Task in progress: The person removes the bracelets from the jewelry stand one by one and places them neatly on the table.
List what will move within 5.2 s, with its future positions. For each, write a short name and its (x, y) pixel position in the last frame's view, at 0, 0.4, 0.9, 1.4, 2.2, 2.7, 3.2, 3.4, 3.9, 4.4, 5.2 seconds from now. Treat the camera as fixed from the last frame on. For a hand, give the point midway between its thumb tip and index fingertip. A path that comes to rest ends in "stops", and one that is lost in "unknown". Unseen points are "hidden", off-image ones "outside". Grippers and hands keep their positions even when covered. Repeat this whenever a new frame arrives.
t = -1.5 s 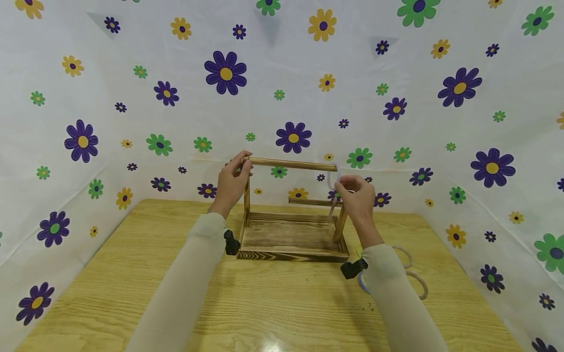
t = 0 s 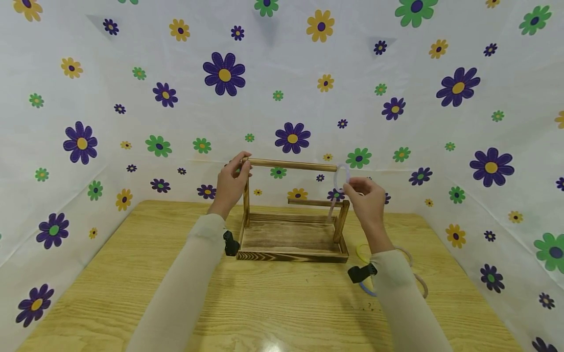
pale lavender bracelet: (341, 179) (342, 179) (343, 180) (343, 183) (343, 192) (342, 199) (341, 204) (339, 207) (337, 214) (334, 219) (334, 228)
right hand: (346, 183) (347, 184) (348, 186) (349, 188) (350, 195) (350, 201) (349, 206) (348, 208) (346, 214) (345, 218) (344, 224)

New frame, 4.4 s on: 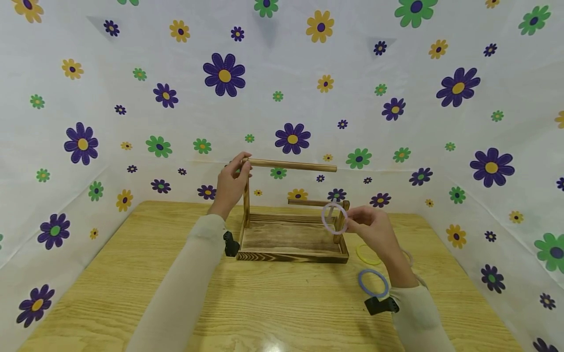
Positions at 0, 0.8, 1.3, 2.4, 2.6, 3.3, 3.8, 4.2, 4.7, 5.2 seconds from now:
pale lavender bracelet: (334, 219) (334, 228) (333, 233) (334, 247) (334, 249) (333, 256) (333, 260) (334, 263) (335, 266) (335, 269)
right hand: (345, 218) (344, 225) (344, 228) (343, 240) (342, 241) (341, 247) (341, 250) (341, 252) stops

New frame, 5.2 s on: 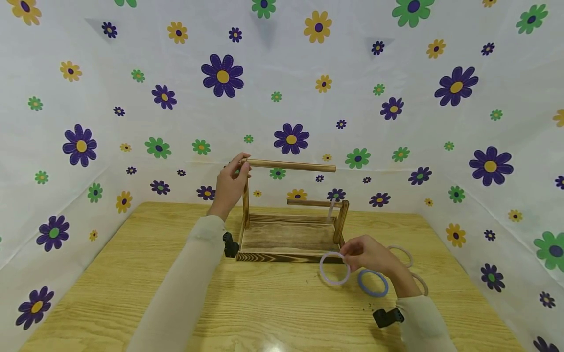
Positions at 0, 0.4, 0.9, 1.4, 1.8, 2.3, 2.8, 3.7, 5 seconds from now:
pale lavender bracelet: (335, 269) (335, 271) (336, 273) (335, 274) (335, 274) (335, 277) (336, 279) (337, 281) (338, 284)
right hand: (341, 255) (341, 258) (342, 259) (342, 260) (342, 262) (342, 265) (343, 268) (344, 270) (344, 273)

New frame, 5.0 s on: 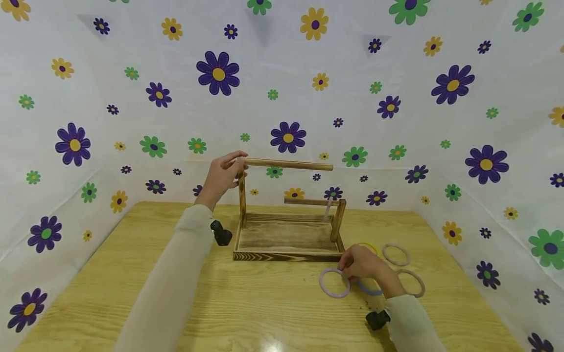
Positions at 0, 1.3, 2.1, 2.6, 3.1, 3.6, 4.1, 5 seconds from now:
translucent dusty pink bracelet: (328, 209) (328, 210) (327, 209) (325, 209) (322, 209) (319, 210) (315, 210) (307, 210)
right hand: (342, 272) (330, 213) (328, 211) (327, 211) (326, 211) (322, 211) (318, 211) (312, 211)

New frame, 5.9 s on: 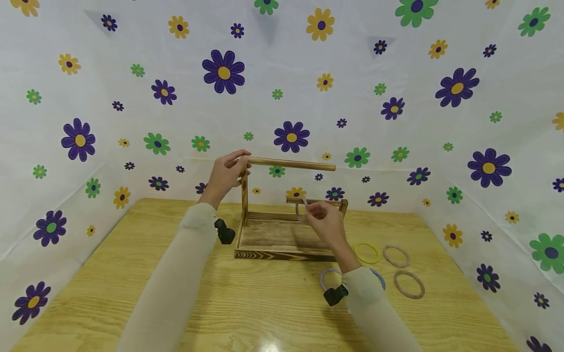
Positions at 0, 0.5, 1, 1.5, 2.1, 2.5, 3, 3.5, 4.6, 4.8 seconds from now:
translucent dusty pink bracelet: (301, 209) (301, 209) (300, 209) (299, 209) (297, 208) (294, 209) (293, 209) (291, 210) (285, 213) (283, 214)
right hand: (307, 211) (306, 211) (305, 211) (304, 211) (303, 211) (300, 210) (298, 211) (296, 210) (290, 213) (291, 214)

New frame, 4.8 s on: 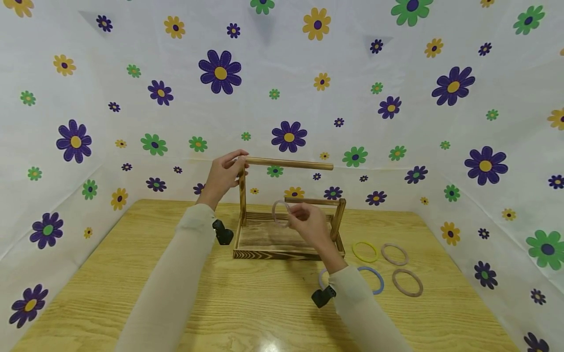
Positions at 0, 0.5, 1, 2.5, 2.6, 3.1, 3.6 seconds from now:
translucent dusty pink bracelet: (281, 214) (280, 226) (282, 238) (290, 269) (290, 271) (293, 276) (293, 281)
right hand: (289, 213) (289, 222) (290, 230) (297, 253) (297, 254) (299, 261) (298, 265)

